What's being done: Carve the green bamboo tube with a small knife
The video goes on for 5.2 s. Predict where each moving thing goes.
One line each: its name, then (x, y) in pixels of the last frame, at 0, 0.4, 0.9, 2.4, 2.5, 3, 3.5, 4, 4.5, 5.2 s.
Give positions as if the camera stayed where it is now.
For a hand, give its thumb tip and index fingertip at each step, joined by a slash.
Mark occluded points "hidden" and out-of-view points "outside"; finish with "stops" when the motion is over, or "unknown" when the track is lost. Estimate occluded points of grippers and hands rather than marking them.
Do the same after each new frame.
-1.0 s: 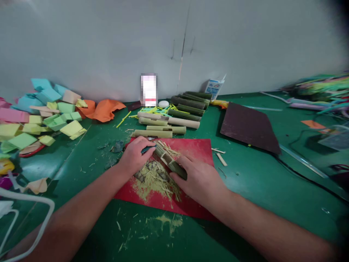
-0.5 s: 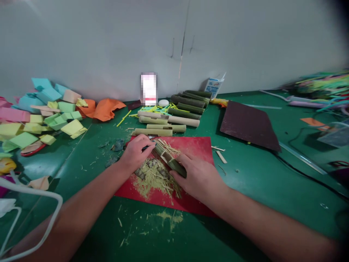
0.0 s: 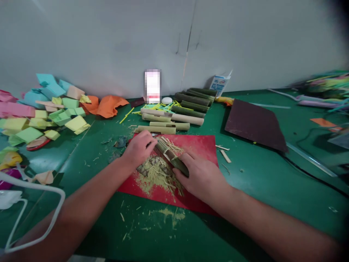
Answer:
small dark blue scraping blade: (149, 144) (156, 155) (152, 148) (157, 155) (150, 144) (151, 146) (150, 144) (153, 149) (153, 150) (154, 152)

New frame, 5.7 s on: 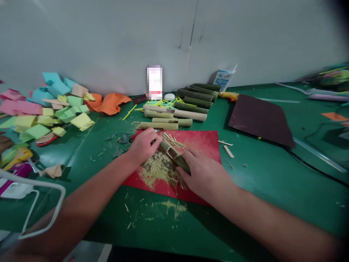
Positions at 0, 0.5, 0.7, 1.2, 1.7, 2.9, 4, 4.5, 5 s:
small dark blue scraping blade: (153, 142) (149, 139) (153, 143) (152, 141) (157, 148) (155, 147) (153, 148) (151, 141) (154, 144)

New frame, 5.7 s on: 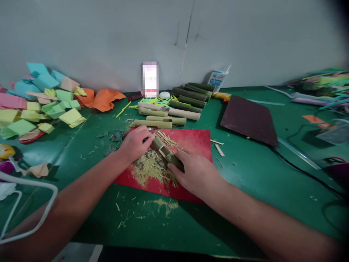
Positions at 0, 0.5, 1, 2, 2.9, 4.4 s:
small dark blue scraping blade: (146, 140) (145, 139) (145, 140) (138, 135) (139, 135) (150, 146)
left hand: (157, 142)/(156, 146) (156, 141)/(155, 146) (156, 141)/(154, 146) (148, 133)/(148, 136) (146, 132)/(146, 133) (156, 144)/(158, 143)

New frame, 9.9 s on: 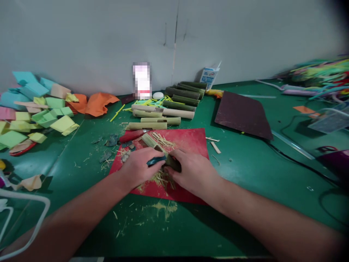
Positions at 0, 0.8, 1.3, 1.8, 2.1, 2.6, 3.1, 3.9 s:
small dark blue scraping blade: (156, 160) (153, 161) (159, 166) (161, 170) (156, 161) (156, 161) (155, 159) (155, 165)
left hand: (164, 161)/(165, 156) (163, 161)/(166, 161) (165, 162)/(165, 163) (165, 162)/(165, 164) (164, 161)/(164, 163) (163, 158)/(165, 159) (163, 160)/(164, 162) (164, 162)/(165, 163)

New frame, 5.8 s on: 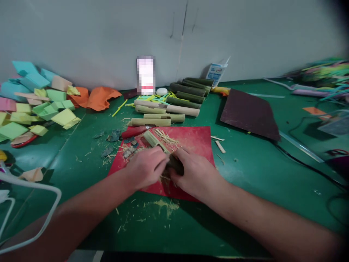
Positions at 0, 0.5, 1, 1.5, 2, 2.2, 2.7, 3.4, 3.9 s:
small dark blue scraping blade: (160, 164) (158, 157) (161, 166) (156, 157) (155, 153) (152, 152) (155, 152) stops
left hand: (167, 160)/(166, 162) (166, 159)/(165, 162) (167, 159)/(165, 162) (165, 154)/(167, 152) (163, 151)/(165, 148) (161, 151)/(164, 147) (163, 152)/(165, 149) (165, 154)/(166, 153) (164, 152)/(165, 153)
right hand: (175, 168)/(176, 163) (176, 168)/(177, 163) (176, 169)/(176, 164) (175, 168)/(178, 161) (176, 163)/(179, 161) stops

